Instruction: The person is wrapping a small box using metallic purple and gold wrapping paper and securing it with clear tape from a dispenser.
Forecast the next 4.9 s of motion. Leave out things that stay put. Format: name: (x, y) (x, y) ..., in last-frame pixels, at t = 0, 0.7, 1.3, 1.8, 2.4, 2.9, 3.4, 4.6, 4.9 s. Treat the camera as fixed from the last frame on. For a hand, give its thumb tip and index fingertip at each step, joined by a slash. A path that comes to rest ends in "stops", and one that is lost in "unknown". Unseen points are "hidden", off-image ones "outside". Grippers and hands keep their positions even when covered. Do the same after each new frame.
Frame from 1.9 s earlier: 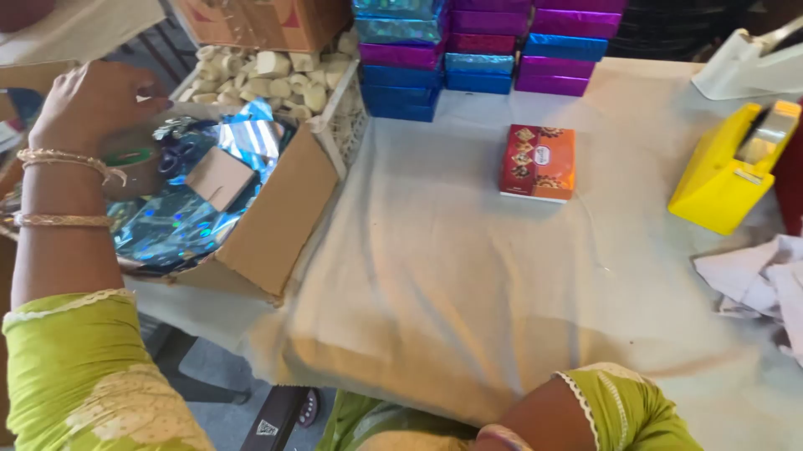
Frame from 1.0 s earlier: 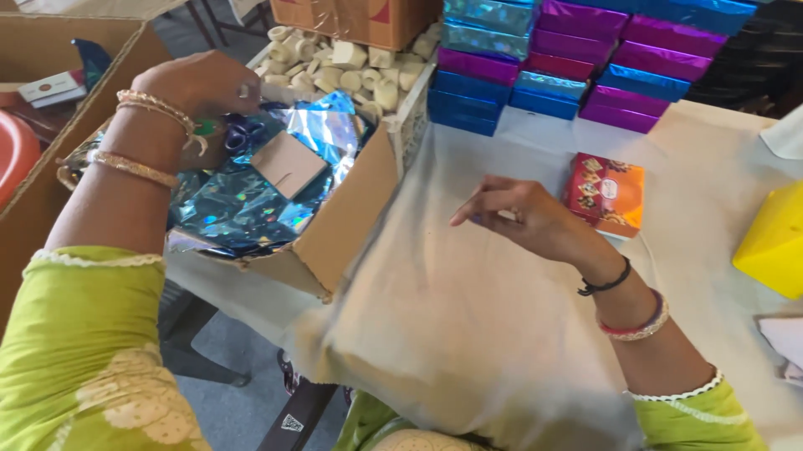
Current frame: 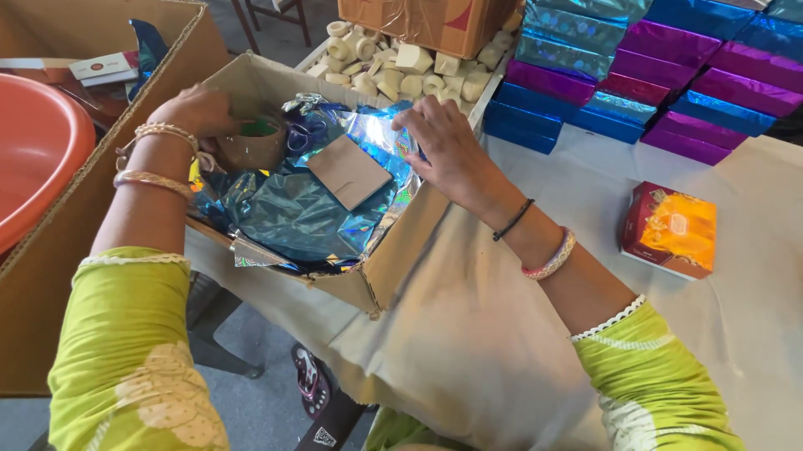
brown packing tape roll: (252, 140) (244, 90) (278, 118) (304, 97) (317, 99) (322, 100) (307, 108) (326, 94) (329, 92)
purple metallic wrapping sheet: hidden (250, 143) (250, 143) (250, 143) (250, 143) (229, 106) (220, 98) (245, 94) (254, 91)
left hand: (245, 128)/(222, 130) (223, 57)/(218, 45) (276, 94)/(242, 38) (239, 115)/(236, 111) (240, 135)/(232, 144) (210, 84)/(206, 79) (198, 64)/(184, 55) (276, 66)/(271, 56) (275, 60)/(279, 55)
right hand: (408, 159)/(398, 126) (380, 155)/(365, 141) (313, 155)/(300, 112) (337, 116)/(340, 102) (339, 122)/(342, 105) (341, 123)/(342, 103) (330, 130)/(330, 101) (346, 114)/(357, 102) (348, 112)/(360, 103)

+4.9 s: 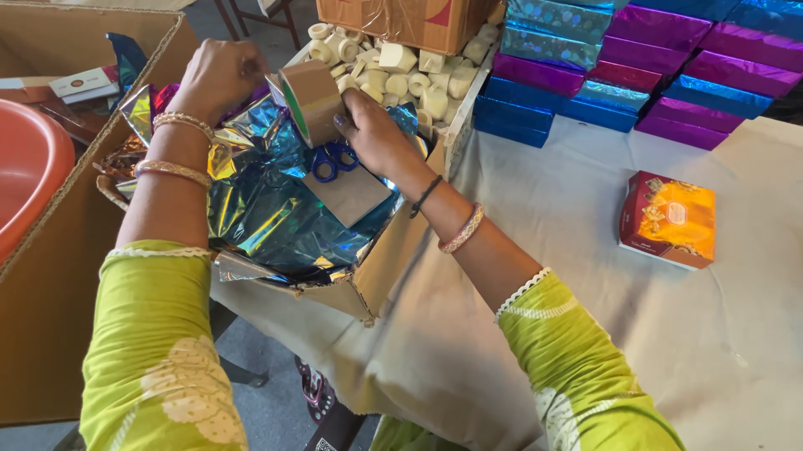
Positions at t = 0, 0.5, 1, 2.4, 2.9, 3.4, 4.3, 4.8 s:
brown packing tape roll: (310, 103) (330, 50) (371, 47) (305, 231) stops
purple metallic wrapping sheet: (232, 106) (249, 86) (289, 87) hidden (476, 92) (629, 189) (630, 238) (604, 249)
left hand: (258, 72)/(262, 66) (240, 52)/(240, 40) (286, 83)/(287, 77) unknown
right hand: (334, 120)/(346, 110) (365, 74)/(354, 68) (406, 63)/(389, 58) (318, 128)/(331, 90) (509, 89)/(572, 12) (687, 141)/(722, 116) (678, 202)/(712, 185) (697, 216)/(698, 207)

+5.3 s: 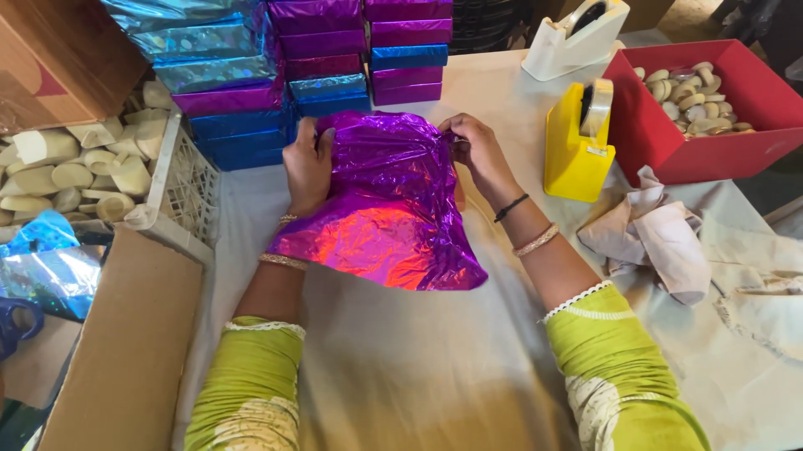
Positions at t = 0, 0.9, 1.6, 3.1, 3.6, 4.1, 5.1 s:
purple metallic wrapping sheet: (383, 200) (424, 218) (396, 200) (407, 207) (414, 217) (399, 184) (392, 203)
left hand: (331, 129)/(320, 122) (424, 236)/(432, 171) (447, 200)/(442, 163) (448, 227)/(457, 180) (424, 178)/(416, 147) (424, 120)/(416, 118) (449, 216)/(445, 176)
right hand: (452, 131)/(445, 130) (447, 138)/(448, 134) (445, 141)/(451, 121) (463, 112)/(466, 107) (439, 163)/(450, 127) (438, 156)/(447, 122) (468, 116)/(463, 138)

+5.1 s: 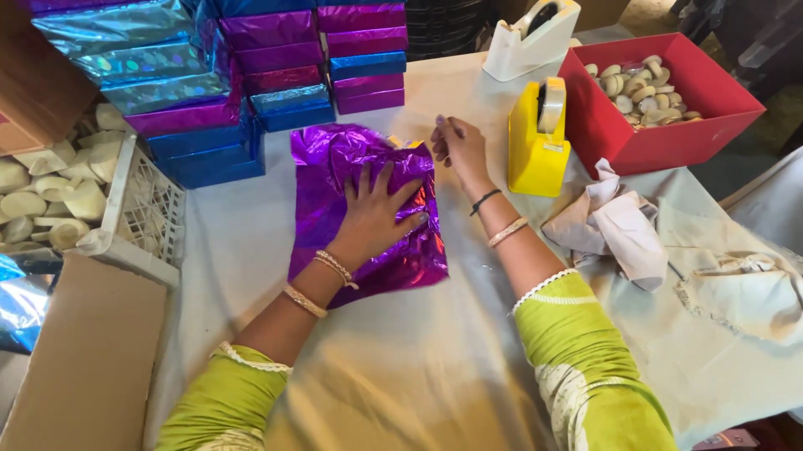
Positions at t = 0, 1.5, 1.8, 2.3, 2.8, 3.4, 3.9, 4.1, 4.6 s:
purple metallic wrapping sheet: (366, 210) (362, 210) (363, 214) (372, 200) (355, 167) (384, 194) (385, 213) stops
small orange and red box: (408, 145) (455, 157) (461, 161) (461, 161) (461, 161) (461, 161) (461, 161) (464, 152) (471, 162)
left hand: (424, 220)/(418, 180) (425, 225)/(415, 186) (422, 226)/(412, 187) (414, 288)/(409, 220) (426, 224)/(427, 155) (360, 153)/(345, 149) (379, 209)/(368, 201) (400, 222)/(383, 203) (407, 235)/(406, 193)
right hand: (438, 119)/(435, 141) (476, 133)/(480, 102) (445, 177)/(425, 172) (433, 179)/(416, 176) (430, 128)/(432, 131) (430, 155)/(442, 152) (450, 179)/(432, 144) (446, 137)/(446, 113) (466, 148)/(488, 122)

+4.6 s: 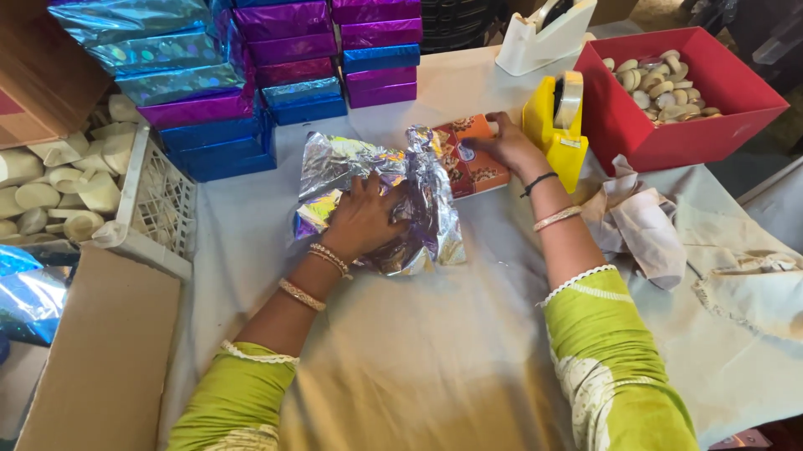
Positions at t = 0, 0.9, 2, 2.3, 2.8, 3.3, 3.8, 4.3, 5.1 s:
purple metallic wrapping sheet: (380, 203) (363, 202) (375, 242) (369, 237) (375, 222) (390, 199) (400, 192) (398, 191) (396, 181)
small orange and red box: (469, 155) (374, 137) (357, 198) (372, 212) (379, 201) (397, 186) stops
left hand: (406, 228)/(406, 187) (409, 209)/(395, 184) (340, 216)/(327, 176) (358, 247)/(349, 193) (359, 253)/(380, 182) (382, 233)/(391, 189) (371, 223)/(386, 191) (370, 221)/(382, 195) (320, 161)/(325, 144)
right hand: (466, 143)/(487, 117) (385, 146)/(400, 100) (390, 208)/(369, 178) (419, 223)/(386, 177) (445, 172)/(445, 164) (451, 165)/(455, 134) (473, 128)/(474, 107) (457, 146)/(465, 117) (447, 141)/(444, 102)

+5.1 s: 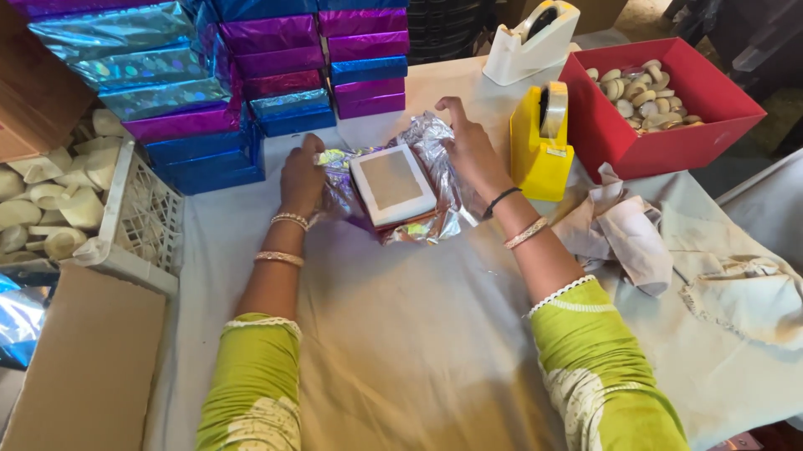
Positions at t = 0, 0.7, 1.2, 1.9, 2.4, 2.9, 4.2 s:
left hand: (320, 166)/(324, 149) (368, 219)/(373, 162) (388, 208)/(380, 157) (393, 220)/(381, 161) (389, 218)/(381, 163) (384, 214)/(398, 179) (390, 215)/(403, 180)
right hand: (445, 146)/(443, 108) (451, 170)/(434, 138) (454, 169)/(436, 132) (440, 146)/(432, 109) (405, 162)/(396, 133) (403, 177)/(394, 138) (418, 156)/(419, 153)

